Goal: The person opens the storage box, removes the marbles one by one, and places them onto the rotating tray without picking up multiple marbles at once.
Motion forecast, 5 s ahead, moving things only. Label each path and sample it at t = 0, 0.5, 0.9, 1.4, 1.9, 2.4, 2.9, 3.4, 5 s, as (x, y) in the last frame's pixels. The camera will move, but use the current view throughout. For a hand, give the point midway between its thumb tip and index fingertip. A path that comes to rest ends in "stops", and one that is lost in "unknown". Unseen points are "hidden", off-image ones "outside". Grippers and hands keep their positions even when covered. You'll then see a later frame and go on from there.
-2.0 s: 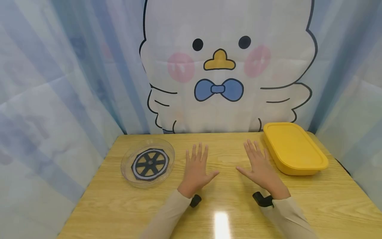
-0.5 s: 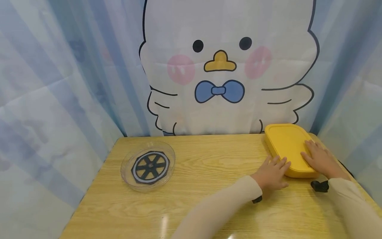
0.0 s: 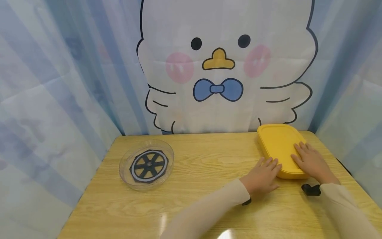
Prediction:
yellow storage box: (285, 162) (271, 166) (257, 169) (240, 171) (232, 172) (230, 174) (230, 174) (230, 174) (231, 168)
yellow box lid: (285, 149) (271, 154) (257, 158) (240, 160) (232, 162) (229, 164) (230, 164) (230, 165) (241, 137)
left hand: (281, 175) (270, 175) (255, 172) (237, 175) (229, 178) (223, 179) (212, 178) stops
right hand: (292, 149) (277, 155) (263, 160) (245, 165) (235, 170) (228, 178) (226, 186) (226, 188) (256, 152)

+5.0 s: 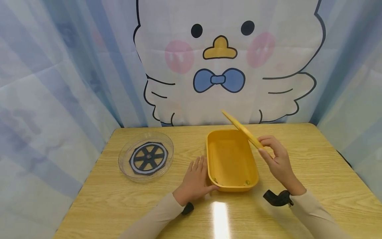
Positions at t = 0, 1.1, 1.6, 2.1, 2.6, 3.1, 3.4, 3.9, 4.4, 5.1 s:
yellow box lid: (244, 131) hidden hidden (282, 151) stops

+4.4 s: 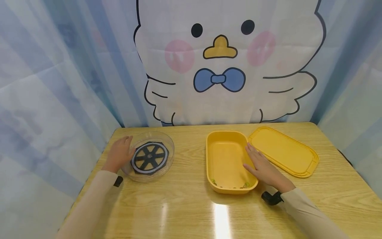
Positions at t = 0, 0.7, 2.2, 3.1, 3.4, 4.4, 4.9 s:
yellow storage box: (230, 162) (228, 161) (221, 158) stops
green glass marble: (214, 181) (214, 181) (214, 181) (214, 181) (214, 181) (204, 165) (202, 161)
left hand: (136, 142) (136, 146) (127, 151) (127, 151) stops

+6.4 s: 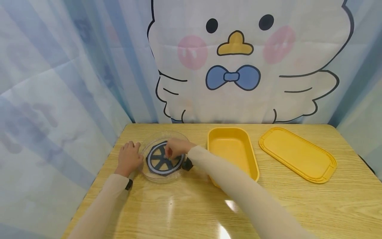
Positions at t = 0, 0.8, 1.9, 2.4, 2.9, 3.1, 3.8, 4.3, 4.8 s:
green glass marble: hidden hidden hidden hidden hidden hidden (216, 169) (202, 149) (179, 142)
right hand: (171, 158) (171, 157) (216, 173) (216, 179) (217, 181) (217, 181) (218, 170) (203, 150) (180, 142)

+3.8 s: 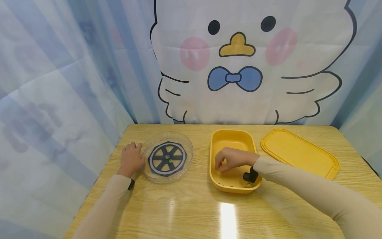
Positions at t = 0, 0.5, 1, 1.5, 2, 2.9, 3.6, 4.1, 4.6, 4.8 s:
green glass marble: (218, 170) (204, 149) (181, 143) (177, 147) (176, 154) stops
right hand: (219, 170) (205, 151) (182, 143) (178, 149) (179, 155) (180, 149) (217, 162) (242, 178) (249, 183) (250, 183)

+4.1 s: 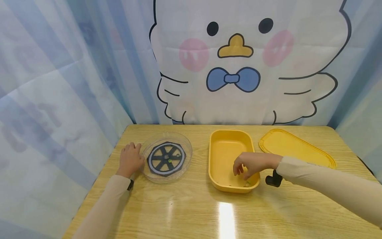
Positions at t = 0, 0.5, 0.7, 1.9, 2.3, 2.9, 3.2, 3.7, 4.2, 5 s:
green glass marble: (248, 183) hidden hidden (243, 175) (237, 159) (201, 141) (184, 139) (173, 145) (171, 148) (172, 150)
right hand: (241, 177) (248, 182) (249, 182) (243, 175) (236, 160) (203, 142) (186, 140) (174, 145) (172, 148) (173, 149)

